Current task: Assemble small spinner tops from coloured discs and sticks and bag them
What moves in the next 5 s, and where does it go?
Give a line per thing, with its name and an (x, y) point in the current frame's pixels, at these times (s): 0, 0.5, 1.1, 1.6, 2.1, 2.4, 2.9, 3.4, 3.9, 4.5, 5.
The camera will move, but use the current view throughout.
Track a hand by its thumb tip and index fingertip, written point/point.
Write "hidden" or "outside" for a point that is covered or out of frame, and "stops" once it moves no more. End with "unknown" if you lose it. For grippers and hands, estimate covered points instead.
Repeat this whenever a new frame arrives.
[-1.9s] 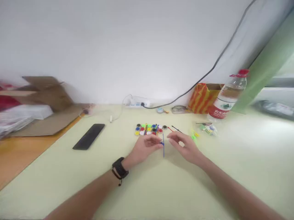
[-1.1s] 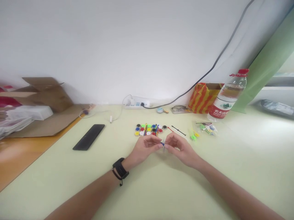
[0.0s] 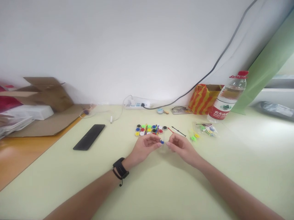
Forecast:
blue spinner top: (163, 142) (163, 143) (163, 143) (164, 143) (163, 142) (163, 142) (163, 143) (164, 143) (164, 144) (166, 147) (179, 152)
left hand: (163, 145)/(161, 141) (163, 145)/(161, 141) (162, 144)/(161, 140) (163, 146)/(161, 141) (162, 144)/(161, 140) (163, 145)/(162, 141) (163, 145)/(161, 141) (163, 146)/(162, 141) (163, 147)/(162, 142) (165, 149)/(163, 145) (160, 140)/(157, 141)
right hand: (167, 142)/(172, 146) (168, 145)/(165, 136) (166, 144)/(170, 146) (166, 146)/(165, 142) (168, 142)/(172, 149) (168, 144)/(169, 140) (169, 144)/(173, 143) (168, 144)/(175, 144) (168, 145)/(176, 145) (166, 148)/(173, 155) (182, 154)/(187, 156)

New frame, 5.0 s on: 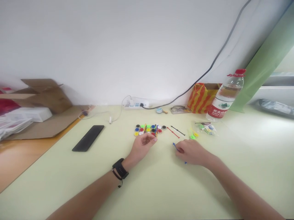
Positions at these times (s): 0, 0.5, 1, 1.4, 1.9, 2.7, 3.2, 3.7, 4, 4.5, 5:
blue spinner top: (178, 152) (192, 140) (192, 133) (193, 135) stops
red plastic stick: (173, 133) (173, 133) (173, 133) (172, 132) (171, 138) (171, 133) (167, 134) (167, 133) (168, 135) (168, 153) (166, 144)
red plastic disc: (159, 131) (159, 131) (159, 131) (159, 131) (159, 131) (159, 131) (159, 131) (159, 131) (161, 133) (161, 154) (157, 144)
left hand: (158, 140)/(156, 141) (159, 140)/(157, 142) (160, 141)/(158, 143) (160, 143)/(158, 144) (161, 146)/(160, 148) (163, 148)/(161, 150) (163, 149)/(161, 150) (163, 149)/(161, 151) (162, 148)/(161, 150) (165, 159)/(163, 158) (163, 148)/(160, 146)
right hand: (181, 153)/(186, 155) (196, 143)/(200, 147) (194, 135)/(198, 139) (179, 138)/(176, 139) (175, 140)/(173, 144) (178, 136)/(175, 138) (176, 143)/(166, 137) (176, 143)/(165, 137) (176, 142)/(169, 143) (176, 152)/(182, 154) (171, 145)/(170, 143)

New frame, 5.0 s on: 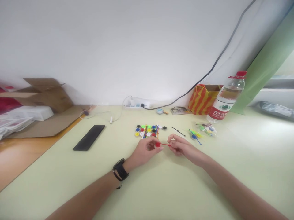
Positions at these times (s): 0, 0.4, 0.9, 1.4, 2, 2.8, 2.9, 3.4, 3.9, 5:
left hand: (163, 148)/(161, 147) (163, 149)/(162, 144) (162, 149)/(161, 142) (165, 153)/(168, 148) (165, 150)/(170, 149) (164, 150)/(162, 146) (164, 151)/(162, 147) (165, 154)/(164, 147) (163, 147)/(163, 143) (164, 149)/(163, 142)
right hand: (171, 145)/(171, 144) (171, 141)/(169, 142) (172, 141)/(172, 143) (165, 149)/(166, 149) (164, 149)/(166, 147) (166, 142)/(167, 140) (167, 142)/(167, 141) (168, 141)/(168, 139) (171, 140)/(166, 134) (165, 146)/(165, 145)

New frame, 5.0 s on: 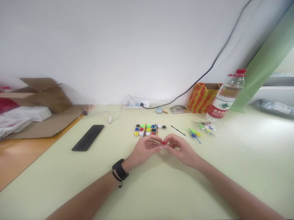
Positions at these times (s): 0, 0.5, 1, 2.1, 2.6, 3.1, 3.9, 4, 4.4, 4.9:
left hand: (163, 148)/(162, 142) (159, 142)/(159, 138) (161, 143)/(161, 140) (161, 143)/(162, 140) (160, 141)/(160, 138) (162, 144)/(163, 142) stops
right hand: (164, 145)/(164, 145) (167, 140)/(165, 143) (165, 144)/(167, 142) (168, 145)/(165, 133) (168, 140)/(181, 155) (165, 147)/(164, 143) (167, 144)/(171, 146) (167, 144)/(169, 143) (166, 147)/(164, 142) (170, 139)/(177, 153)

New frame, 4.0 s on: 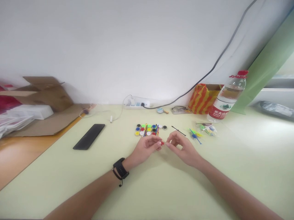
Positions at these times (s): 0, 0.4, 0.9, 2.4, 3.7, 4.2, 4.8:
red plastic stick: (164, 144) (164, 144) (163, 143) (163, 143) (164, 145) (165, 146) (183, 144)
red plastic disc: (162, 143) (162, 144) (162, 142) (162, 143) (163, 144) (164, 146) (186, 147)
left hand: (163, 143)/(163, 141) (163, 144)/(164, 142) (163, 143)/(163, 141) (163, 143)/(164, 142) (163, 144)/(164, 142) (164, 146)/(165, 145) (165, 150)/(165, 149)
right hand: (168, 144)/(170, 143) (166, 147)/(165, 142) (171, 139)/(178, 153) (167, 147)/(168, 144) (166, 148)/(165, 145) (168, 148)/(168, 152) (188, 151)/(192, 151)

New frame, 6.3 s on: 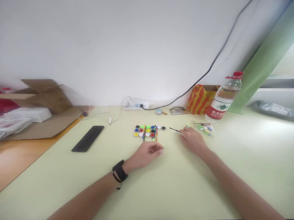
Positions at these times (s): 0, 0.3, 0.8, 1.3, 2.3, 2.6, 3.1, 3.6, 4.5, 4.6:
white plastic stick: (177, 134) (177, 136) (175, 135) (173, 131) (171, 130) (168, 131) (167, 130) (170, 147) (165, 146) (165, 145)
white plastic disc: (159, 127) (159, 127) (159, 127) (159, 127) (159, 127) (159, 127) (160, 127) (163, 148) (160, 147) (160, 147)
left hand: (164, 152)/(164, 152) (164, 152)/(164, 152) (164, 152)/(164, 152) (164, 152)/(164, 152) (164, 152)/(164, 153) (164, 152)/(164, 153) (164, 152)/(165, 153) (163, 154)/(164, 144) (164, 150)/(164, 147) (164, 150)/(164, 147)
right hand: (183, 136)/(180, 136) (183, 137)/(181, 140) (177, 135)/(170, 135) (174, 134)/(172, 136) (177, 135)/(170, 135) (173, 137)/(165, 133) (170, 139)/(165, 135) (170, 137)/(179, 151) (167, 146)/(164, 150) (167, 146)/(163, 149)

